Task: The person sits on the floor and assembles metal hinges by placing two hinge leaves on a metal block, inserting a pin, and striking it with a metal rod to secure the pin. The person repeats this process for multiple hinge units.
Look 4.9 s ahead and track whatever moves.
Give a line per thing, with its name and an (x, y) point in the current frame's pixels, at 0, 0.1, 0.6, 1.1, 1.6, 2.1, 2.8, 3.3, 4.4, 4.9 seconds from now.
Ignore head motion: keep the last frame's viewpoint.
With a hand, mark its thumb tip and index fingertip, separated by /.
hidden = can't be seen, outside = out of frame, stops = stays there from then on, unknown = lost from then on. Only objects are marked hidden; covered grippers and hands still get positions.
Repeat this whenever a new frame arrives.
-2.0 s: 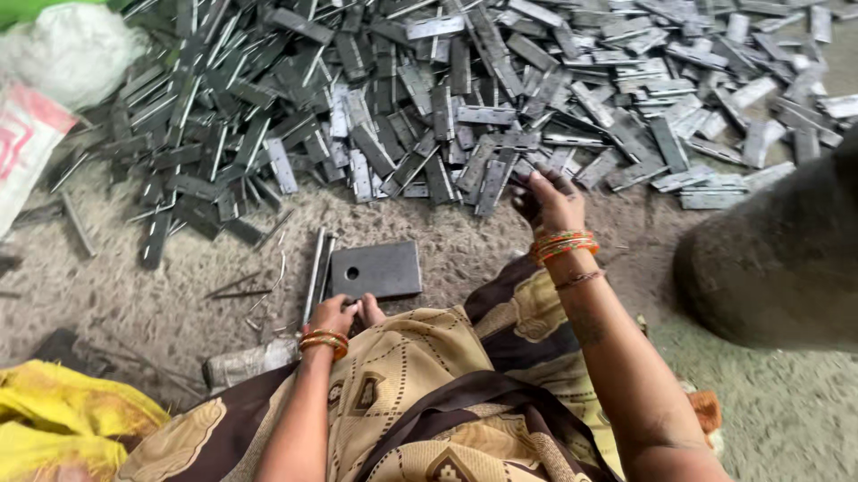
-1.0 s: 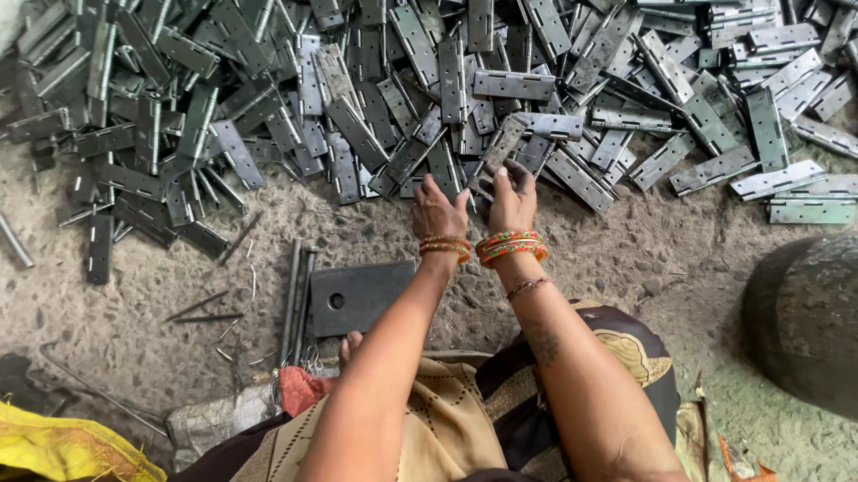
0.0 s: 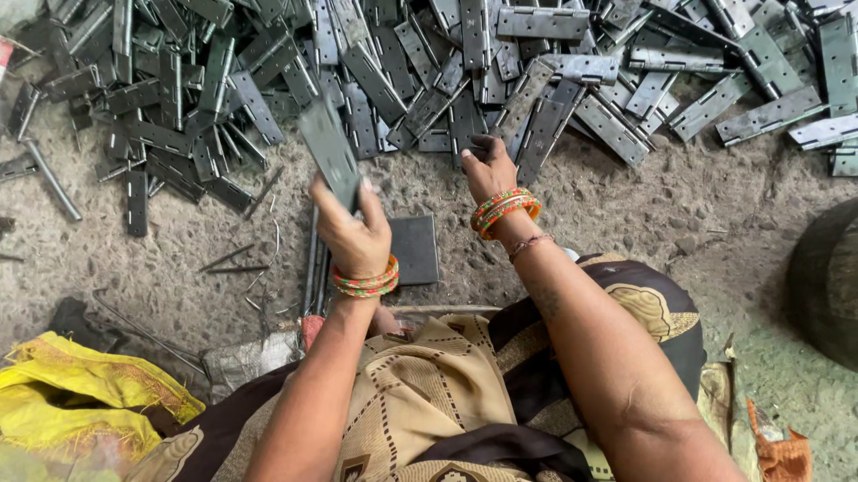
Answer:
steel butt hinge: (330, 153) (381, 205) (417, 225) (404, 229) (410, 241) (420, 244) stops
steel butt hinge: (466, 123) (466, 123) (466, 123) (466, 123) (466, 123) (466, 123) (449, 138) (353, 140) (404, 208) (401, 207)
left hand: (367, 192)/(348, 180) (387, 224)/(375, 215) (423, 246)/(410, 245) (384, 237)/(398, 239) (394, 261)/(391, 255) (408, 207)/(403, 201) (453, 176)/(428, 161) (355, 186)/(351, 171) (388, 224)/(396, 219) (390, 228)/(395, 226)
right hand: (467, 153)/(479, 141) (457, 163)/(470, 154) (407, 212)/(431, 211) (407, 226)/(404, 212) (407, 242)/(433, 198) (429, 215)/(446, 193) (482, 126)/(492, 108) (464, 147)/(466, 132) (394, 210)/(403, 197) (397, 208)/(408, 187)

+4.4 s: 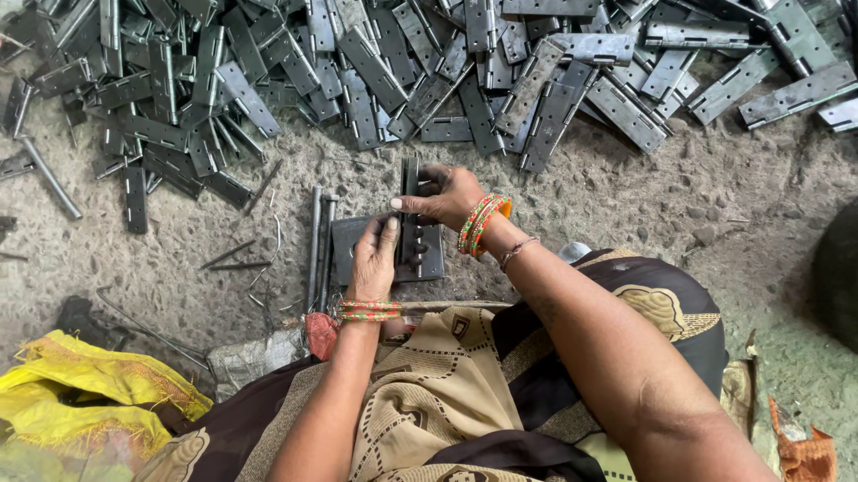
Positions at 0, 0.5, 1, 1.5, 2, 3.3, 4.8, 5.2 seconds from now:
steel butt hinge: (409, 209) (407, 208) (402, 210) (411, 223) (419, 243) stops
steel butt hinge: (479, 116) (479, 116) (479, 116) (479, 116) (482, 97) (435, 137) (414, 189) (414, 192)
left hand: (392, 220)/(401, 212) (394, 224)/(400, 220) (373, 225)/(385, 225) (428, 256)/(405, 246) (481, 161)/(490, 156) (418, 146)/(423, 150) (415, 224)/(403, 205) (430, 236)/(390, 194)
right hand: (398, 204)/(408, 188) (402, 202)/(413, 176) (409, 210)/(405, 191) (407, 187)/(418, 155) (437, 128)/(450, 99) (455, 130)/(466, 103) (415, 183)/(417, 166) (417, 183)/(416, 166)

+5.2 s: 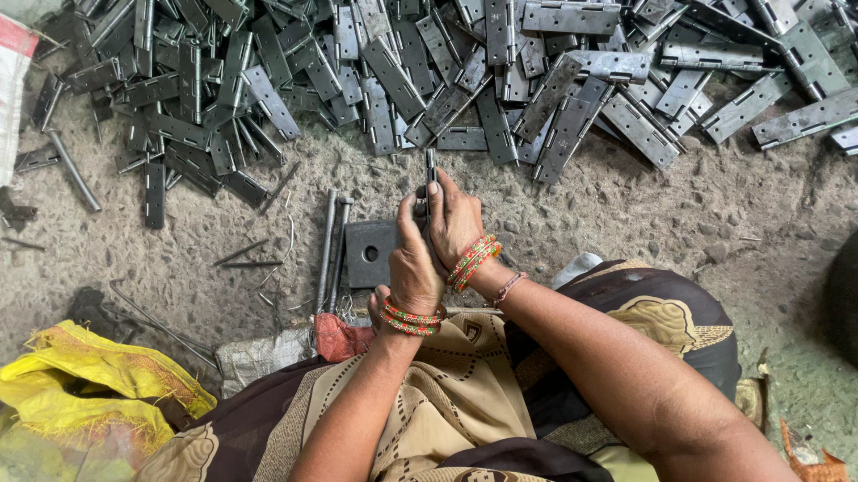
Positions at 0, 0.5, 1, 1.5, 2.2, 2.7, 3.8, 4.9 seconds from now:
steel butt hinge: (430, 190) (420, 205) (383, 231) (430, 229) (437, 218) hidden hidden hidden
steel butt hinge: (496, 127) (496, 127) (496, 127) (496, 127) (493, 116) hidden (410, 248) (434, 275)
left hand: (444, 235)/(407, 193) (397, 223)/(396, 215) (367, 236)/(360, 230) (434, 253)/(418, 238) (447, 173)/(457, 163) (451, 195)/(461, 199) (411, 283)/(401, 274) (404, 285)/(420, 279)
right hand: (433, 184)/(432, 169) (435, 182)/(436, 183) (425, 202)/(441, 183) (434, 178)/(442, 159) (446, 145)/(447, 123) (459, 143)/(465, 125) (419, 254)/(436, 242) (438, 291)/(434, 273)

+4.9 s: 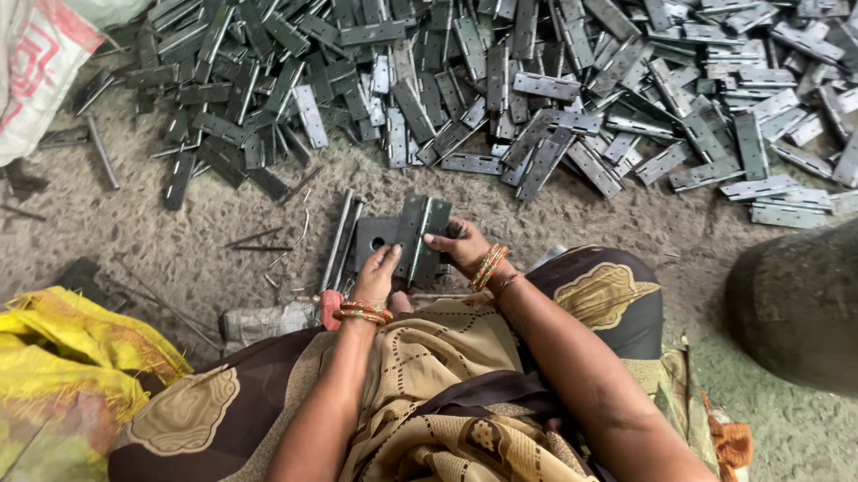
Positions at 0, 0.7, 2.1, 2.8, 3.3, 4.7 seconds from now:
bundle of nested steel hinges: hidden hidden (432, 229) (414, 236) (424, 234) (426, 230)
left hand: (396, 247)/(405, 250) (427, 266)/(412, 254) (436, 254)/(417, 241) (396, 253)/(392, 228) (365, 256)/(362, 235) (344, 254)/(329, 255)
right hand: (429, 240)/(426, 229) (451, 227)/(451, 233) (424, 240)/(440, 230) (402, 254)/(409, 218) (411, 253)/(407, 228) (410, 249)/(410, 225)

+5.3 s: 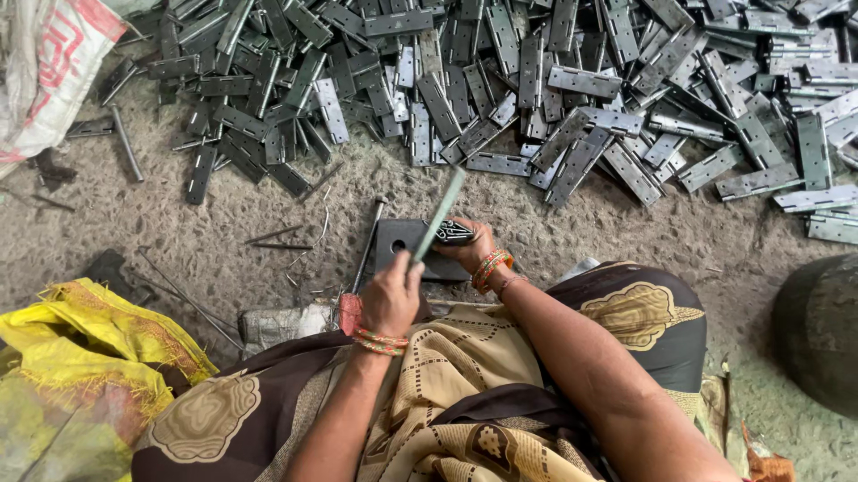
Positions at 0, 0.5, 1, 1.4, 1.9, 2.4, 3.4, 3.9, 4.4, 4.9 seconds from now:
steel striking rod: (437, 220) (356, 140) (425, 208) (373, 161) (438, 207) (253, 140) (320, 219) (387, 204) (414, 223) (397, 215)
left hand: (418, 259)/(410, 261) (354, 229)/(364, 226) (406, 262)/(402, 249) (378, 245)/(380, 237) (425, 254)/(415, 243) (333, 246)/(344, 229) (381, 260)/(380, 248) (393, 265)/(392, 264) (406, 269)/(400, 278) (389, 258)/(386, 277)

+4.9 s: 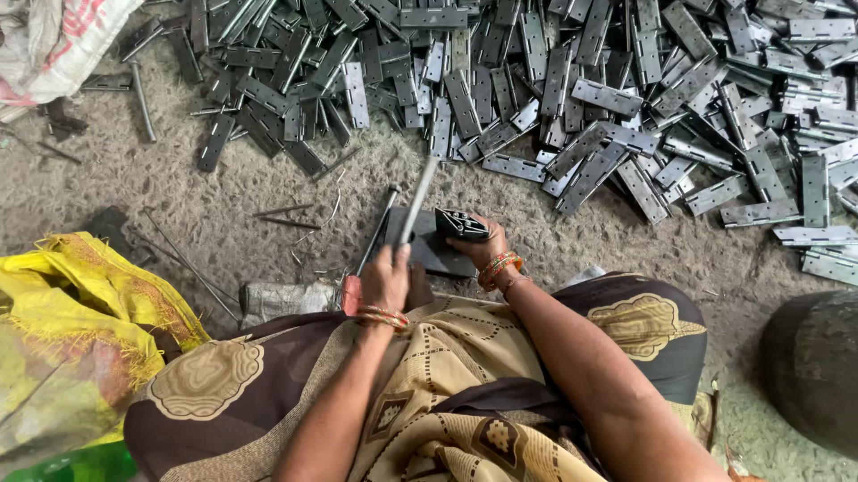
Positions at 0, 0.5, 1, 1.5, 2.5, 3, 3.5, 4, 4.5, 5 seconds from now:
steel striking rod: (417, 205) (349, 222) (354, 215) (365, 208) (344, 209) stops
bundle of nested steel hinges: (461, 225) (466, 227) (481, 236) (697, 193) hidden hidden hidden hidden hidden hidden
steel butt hinge: (591, 178) (591, 178) (591, 178) (591, 178) (591, 178) (591, 178) (570, 150) (527, 202) (466, 101) (452, 205)
left hand: (405, 246)/(397, 265) (352, 256)/(339, 258) (362, 251)/(354, 247) (379, 245)/(373, 242) (388, 249)/(384, 244) (466, 219)/(465, 209) (556, 194)/(551, 157) (510, 218)/(505, 194) (457, 153)/(442, 137) (438, 229)/(432, 221)
right hand: (449, 245)/(454, 224) (455, 245)/(461, 227) (486, 220)/(501, 236) (719, 190)/(712, 210) (594, 172)/(597, 166) (538, 161)/(544, 157) (479, 150)/(484, 144) (482, 150)/(489, 144) (505, 156)/(515, 151) (471, 186)/(483, 187)

